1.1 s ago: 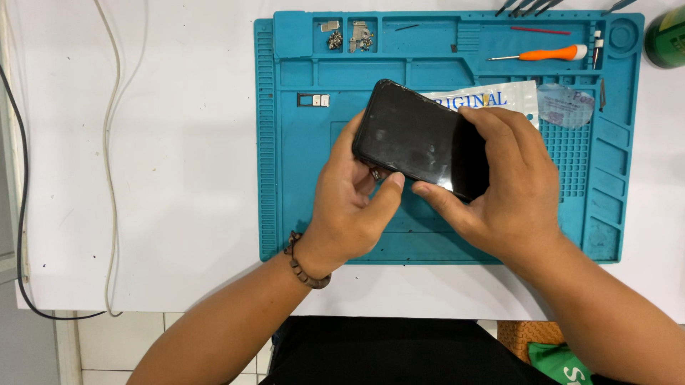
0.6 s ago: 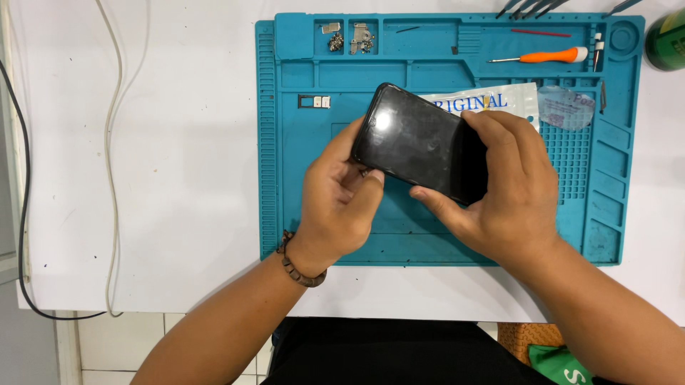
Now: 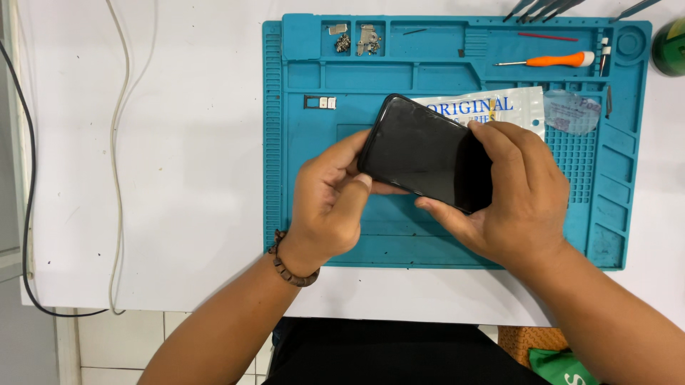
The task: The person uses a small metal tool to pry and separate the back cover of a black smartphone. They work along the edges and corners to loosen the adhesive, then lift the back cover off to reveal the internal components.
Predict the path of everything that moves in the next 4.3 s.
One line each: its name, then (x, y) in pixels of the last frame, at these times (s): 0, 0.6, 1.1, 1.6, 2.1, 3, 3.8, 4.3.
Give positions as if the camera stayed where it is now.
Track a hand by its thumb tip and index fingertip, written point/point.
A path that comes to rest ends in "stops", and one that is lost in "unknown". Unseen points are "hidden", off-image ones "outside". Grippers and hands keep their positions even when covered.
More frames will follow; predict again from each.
black smartphone: (432, 154) (439, 161) (443, 152) (448, 155) (459, 159) (468, 166) (459, 162) (468, 156)
black phone back cover: hidden hidden hidden (416, 185) (431, 186) (438, 185) (427, 192) (391, 152)
left hand: (367, 176)/(395, 129) (363, 181)/(400, 144) (372, 169)/(393, 124) (380, 170)/(391, 114) (381, 167)/(394, 114) (383, 166)/(390, 113) (377, 175)/(392, 111) (380, 174)/(388, 112)
right hand: (417, 203)/(478, 126) (426, 212)/(485, 130) (430, 200)/(476, 120) (445, 198)/(467, 130) (467, 188)/(469, 139) (475, 193)/(455, 149) (478, 188)/(473, 125) (476, 190)/(486, 105)

